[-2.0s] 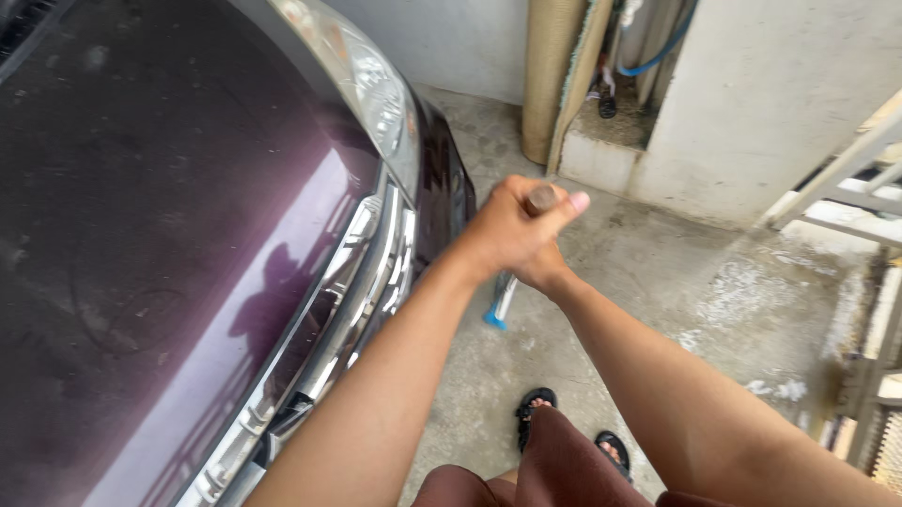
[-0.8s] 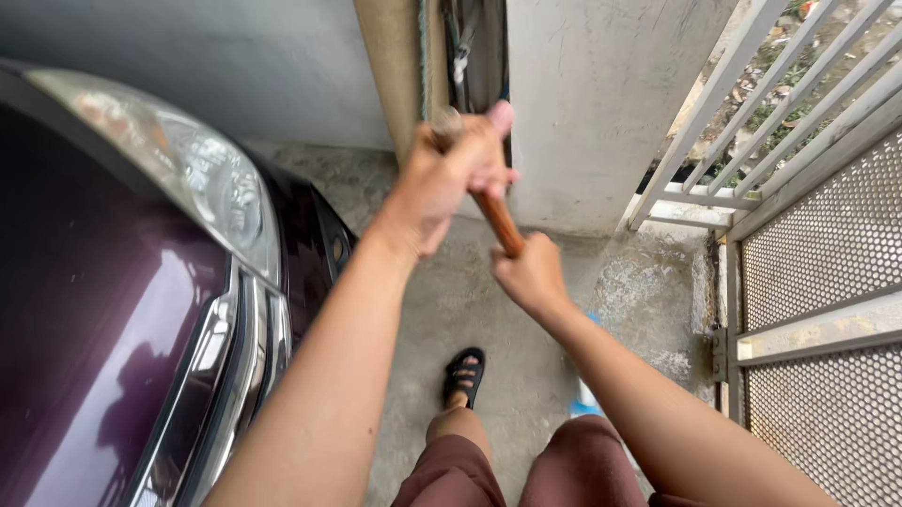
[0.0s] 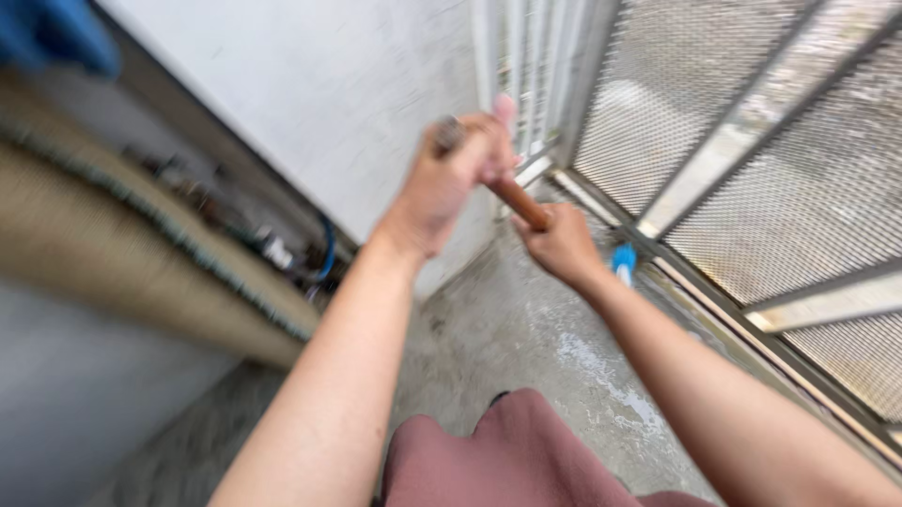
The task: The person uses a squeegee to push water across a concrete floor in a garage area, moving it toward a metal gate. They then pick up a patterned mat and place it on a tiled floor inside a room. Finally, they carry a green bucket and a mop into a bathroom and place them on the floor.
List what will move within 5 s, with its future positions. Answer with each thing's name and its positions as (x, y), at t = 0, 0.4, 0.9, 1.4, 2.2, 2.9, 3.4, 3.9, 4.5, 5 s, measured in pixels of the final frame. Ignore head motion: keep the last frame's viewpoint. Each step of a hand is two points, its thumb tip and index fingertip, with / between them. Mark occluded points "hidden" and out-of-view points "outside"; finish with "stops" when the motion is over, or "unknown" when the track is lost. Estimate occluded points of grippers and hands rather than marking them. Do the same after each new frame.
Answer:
blue floor squeegee with wooden handle: (536, 217) (666, 403) (752, 491) outside outside outside outside outside outside outside
left hand: (502, 129)/(475, 172) (779, 305)/(726, 325) outside/(861, 452) outside outside outside outside unknown
right hand: (516, 222)/(532, 233) (639, 379)/(631, 404) (717, 450)/(698, 464) outside/(874, 252) outside/(882, 381) outside outside outside outside outside

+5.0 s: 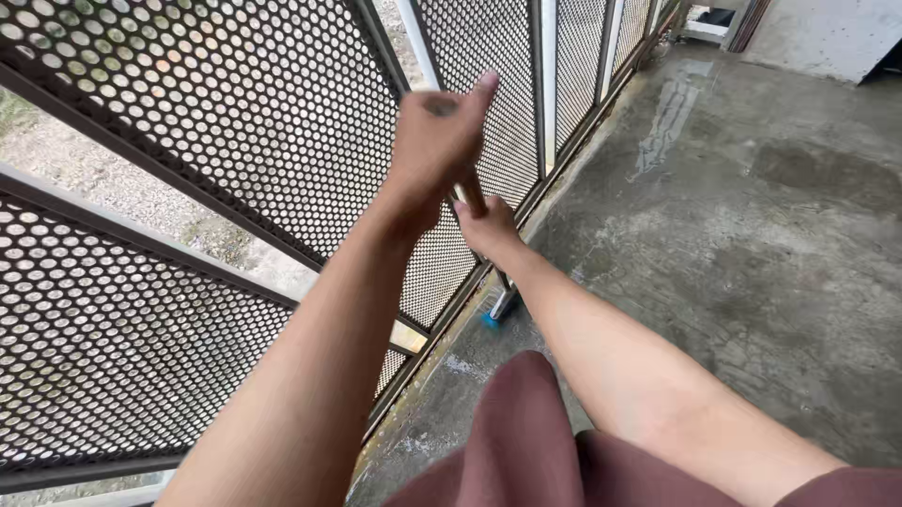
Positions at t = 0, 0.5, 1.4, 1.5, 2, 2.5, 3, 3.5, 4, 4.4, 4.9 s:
blue floor squeegee with wooden handle: (476, 206) (720, 318) (619, 116) (637, 127) (879, 267) (738, 20) outside outside outside outside outside
left hand: (492, 83)/(464, 144) (660, 197)/(660, 249) outside outside (859, 146)/(871, 183) outside outside outside outside outside outside
right hand: (458, 203)/(469, 223) (708, 337)/(707, 338) (565, 141)/(570, 166) (590, 157)/(596, 177) (828, 299)/(835, 311) (658, 61)/(662, 86) outside (763, 34)/(758, 54) outside outside outside

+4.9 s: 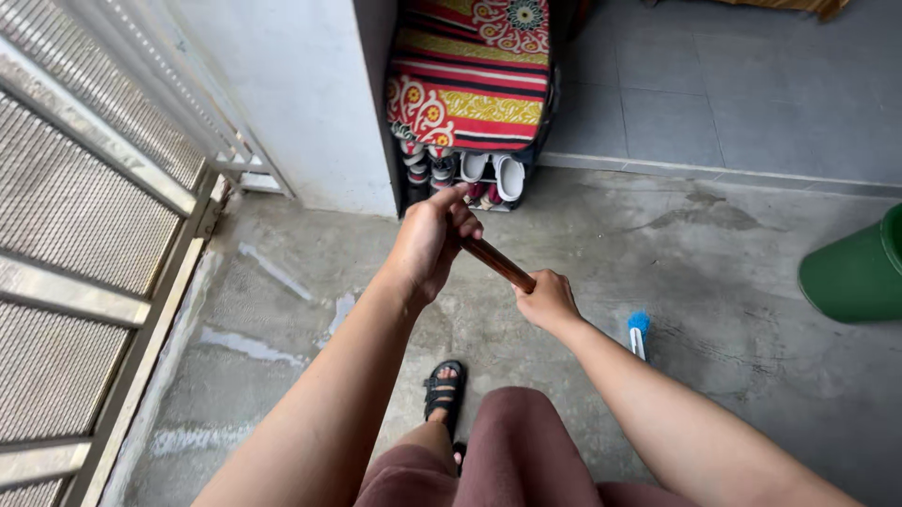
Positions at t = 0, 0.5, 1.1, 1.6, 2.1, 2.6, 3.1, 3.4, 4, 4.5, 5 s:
blue floor squeegee with wooden handle: (524, 282) (591, 184) (563, 181) (568, 232) (532, 244) (552, 234) (452, 219) (537, 206) (516, 248) (499, 226) (544, 198)
left hand: (462, 182)/(448, 210) (559, 106)/(554, 136) (533, 150)/(560, 173) (540, 217)/(579, 236) (438, 202)/(490, 231) (504, 183)/(534, 208) (329, 108)/(388, 158) (463, 211)/(498, 220) (451, 222)/(494, 237) (350, 210)/(402, 220) (505, 189)/(539, 192)
right hand: (515, 283)/(520, 291) (578, 204)/(578, 208) (541, 202)/(543, 204) (546, 254)/(547, 258) (501, 266)/(505, 272) (526, 253)/(528, 257) (414, 252)/(428, 263) (520, 225)/(525, 225) (500, 278)/(505, 276) (468, 255)/(481, 253) (530, 215)/(533, 217)

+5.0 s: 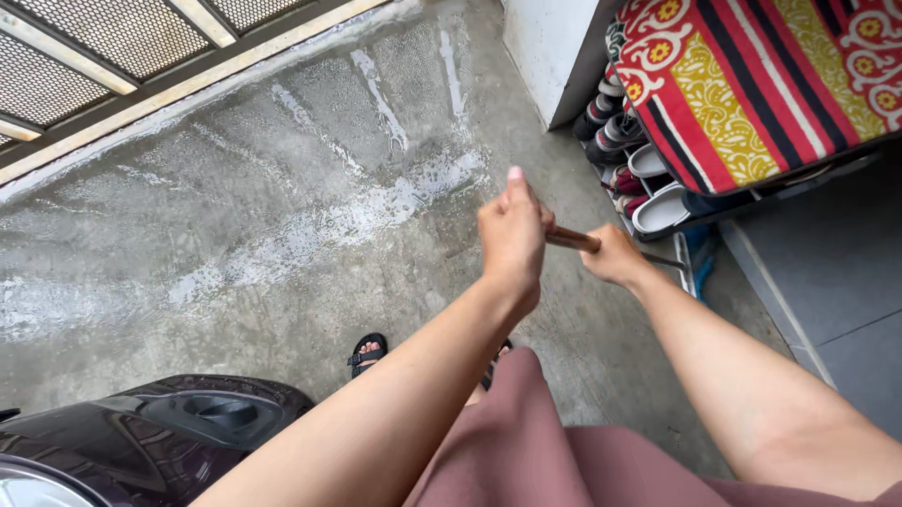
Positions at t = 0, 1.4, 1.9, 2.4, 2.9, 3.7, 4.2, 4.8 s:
blue floor squeegee with wooden handle: (585, 242) (631, 319) (315, 41) (295, 176) outside (268, 214) outside (162, 165)
left hand: (511, 171)/(536, 216) (613, 239)/(605, 278) outside (204, 29)/(190, 62) outside (207, 103)/(186, 121) outside (104, 44)/(76, 59)
right hand: (584, 248)/(586, 253) (621, 319)/(620, 325) (335, 56)/(343, 75) (327, 190)/(340, 207) outside/(213, 15) (310, 237)/(316, 250) outside (214, 193)/(222, 216)

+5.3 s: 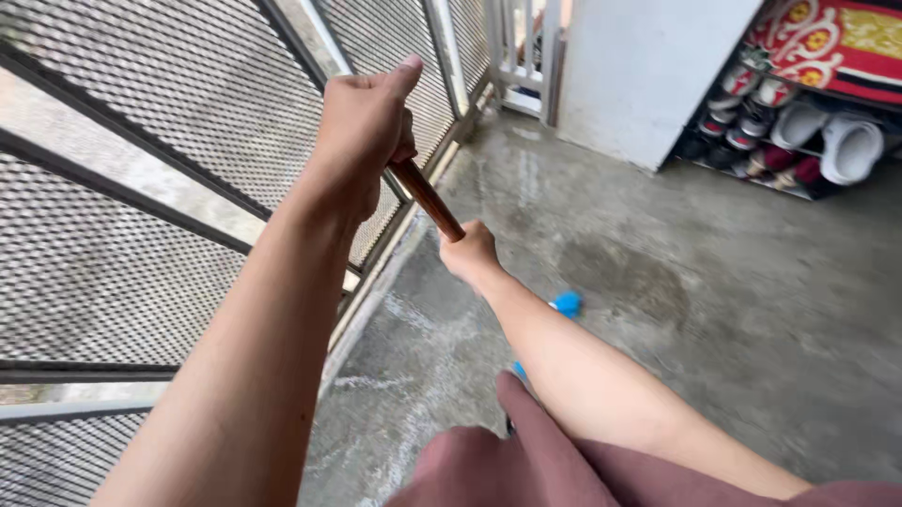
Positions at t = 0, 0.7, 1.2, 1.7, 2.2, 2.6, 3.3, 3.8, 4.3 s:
blue floor squeegee with wooden handle: (452, 231) (611, 304) (509, 118) (688, 101) (677, 97) (652, 114) (582, 50) (660, 113) (622, 122)
left hand: (413, 58)/(394, 112) (545, 209)/(541, 236) outside outside/(614, 8) (626, 17)/(643, 38) (593, 44)/(615, 59) outside (591, 55)/(608, 70) (546, 60)/(569, 70)
right hand: (440, 230)/(450, 256) (606, 307)/(612, 315) (486, 135)/(496, 151) (668, 135)/(673, 144) (659, 143)/(672, 142) (635, 162)/(643, 157) (562, 100)/(568, 110) (651, 156)/(668, 150) (610, 167)/(622, 165)

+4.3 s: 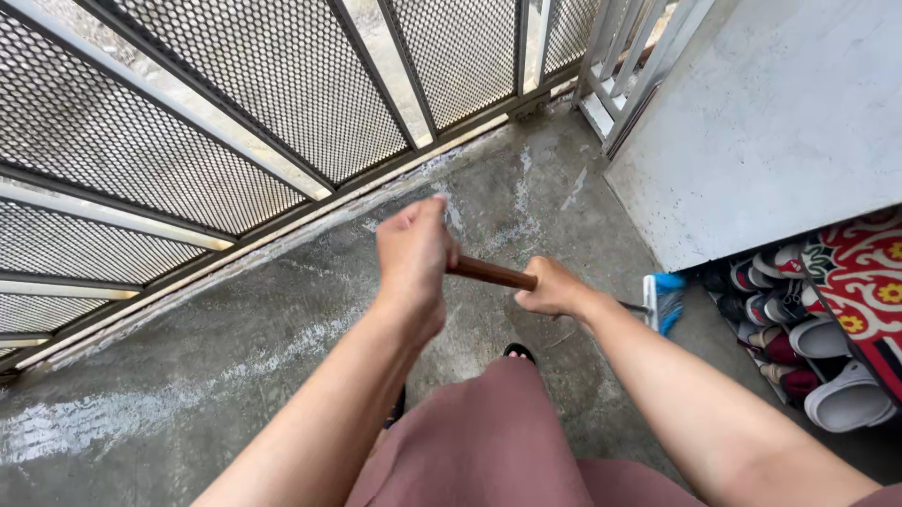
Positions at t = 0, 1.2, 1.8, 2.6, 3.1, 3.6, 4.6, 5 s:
blue floor squeegee with wooden handle: (524, 282) (597, 269) (454, 193) (588, 289) (507, 365) (398, 487) outside outside
left hand: (435, 196)/(440, 228) (543, 197)/(531, 221) outside (553, 234)/(529, 249) (438, 331)/(411, 367) outside outside outside
right hand: (524, 296)/(537, 301) (586, 268)/(597, 288) (452, 192)/(458, 214) (584, 293)/(603, 304) (507, 347)/(520, 358) (393, 418)/(418, 428) outside outside

